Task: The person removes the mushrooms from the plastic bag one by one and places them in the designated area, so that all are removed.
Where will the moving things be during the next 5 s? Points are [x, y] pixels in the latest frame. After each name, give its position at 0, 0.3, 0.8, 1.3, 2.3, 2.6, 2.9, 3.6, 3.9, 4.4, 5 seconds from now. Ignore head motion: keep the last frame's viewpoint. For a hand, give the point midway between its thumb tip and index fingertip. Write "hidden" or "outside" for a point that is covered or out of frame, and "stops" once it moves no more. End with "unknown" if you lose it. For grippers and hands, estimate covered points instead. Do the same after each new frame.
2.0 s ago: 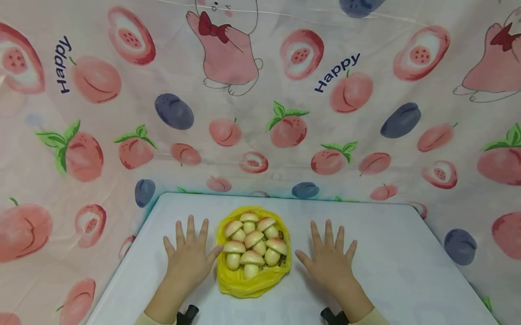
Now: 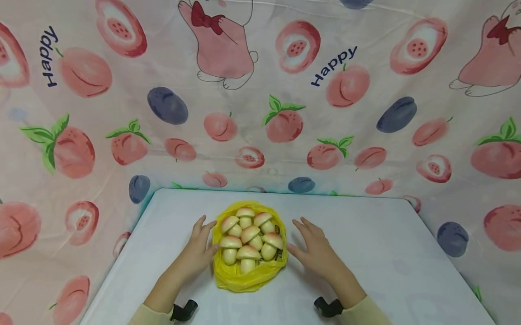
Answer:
pink-capped toy mushroom: [270, 246] [270, 246] [270, 246] [270, 246] [270, 245] [270, 245] [270, 244] [270, 243] [271, 241] [272, 240] [282, 234]
right hand: [291, 231] [288, 232] [281, 234] [279, 234] [274, 237] [274, 236] [273, 237] [273, 235] [273, 234] [275, 231] [284, 225]

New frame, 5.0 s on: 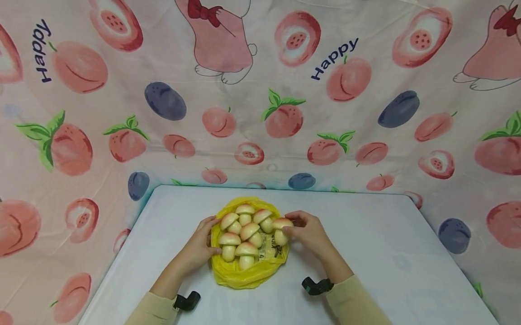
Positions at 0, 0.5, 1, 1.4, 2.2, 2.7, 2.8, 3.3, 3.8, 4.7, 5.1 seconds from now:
pink-capped toy mushroom: [282, 231] [289, 228] [295, 226] [297, 226] [303, 222] [304, 221] [304, 222] [297, 221] stops
right hand: [284, 221] [291, 218] [297, 218] [299, 216] [305, 213] [305, 212] [305, 212] [310, 209] [308, 210] [300, 204] [287, 206]

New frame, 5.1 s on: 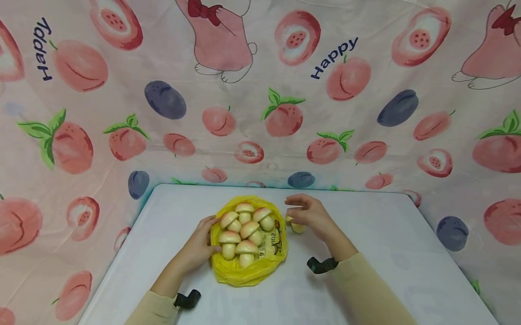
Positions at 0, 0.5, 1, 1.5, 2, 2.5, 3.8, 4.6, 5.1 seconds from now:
pink-capped toy mushroom: [264, 218] [264, 218] [264, 218] [264, 218] [261, 219] [261, 219] [271, 217] [288, 213] [301, 213]
right hand: [287, 205] [275, 207] [269, 207] [265, 206] [261, 208] [262, 209] [272, 205] [290, 203] [303, 203]

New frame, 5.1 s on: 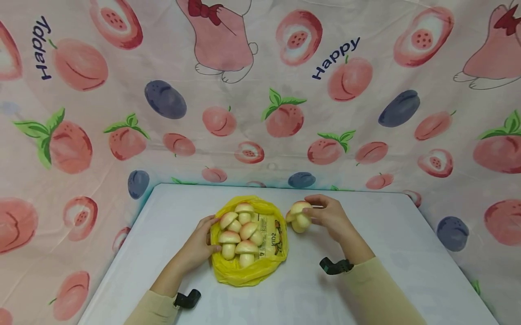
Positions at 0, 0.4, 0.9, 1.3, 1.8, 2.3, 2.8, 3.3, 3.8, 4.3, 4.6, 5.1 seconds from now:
pink-capped toy mushroom: [301, 214] [311, 214] [319, 217] [318, 220] [317, 221] stops
right hand: [303, 203] [313, 204] [321, 207] [321, 211] [320, 212] [319, 211] [322, 210] [326, 208] [323, 205] [317, 204] [310, 205] [298, 208]

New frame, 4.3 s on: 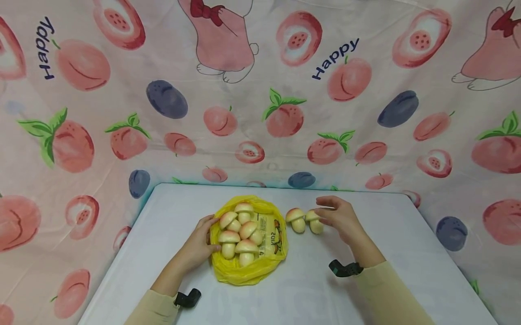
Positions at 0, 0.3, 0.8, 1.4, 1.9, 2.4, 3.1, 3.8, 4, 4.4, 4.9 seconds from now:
right hand: [316, 204] [310, 204] [298, 207] [280, 215] [266, 221] [261, 222] [253, 225] [252, 226] [253, 226] [256, 224] [262, 222]

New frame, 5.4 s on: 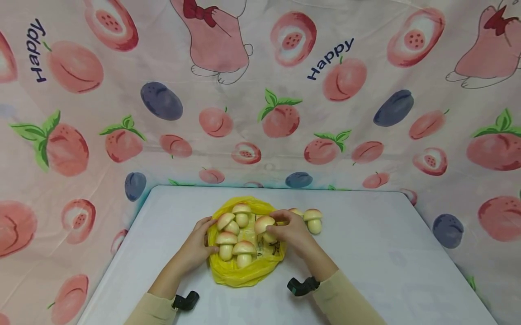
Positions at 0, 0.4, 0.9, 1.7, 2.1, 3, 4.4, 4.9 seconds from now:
pink-capped toy mushroom: [266, 228] [274, 227] [287, 223] [313, 220] [323, 218] [338, 223] [333, 222] [334, 222]
right hand: [269, 221] [278, 220] [291, 217] [317, 212] [328, 209] [343, 216] stops

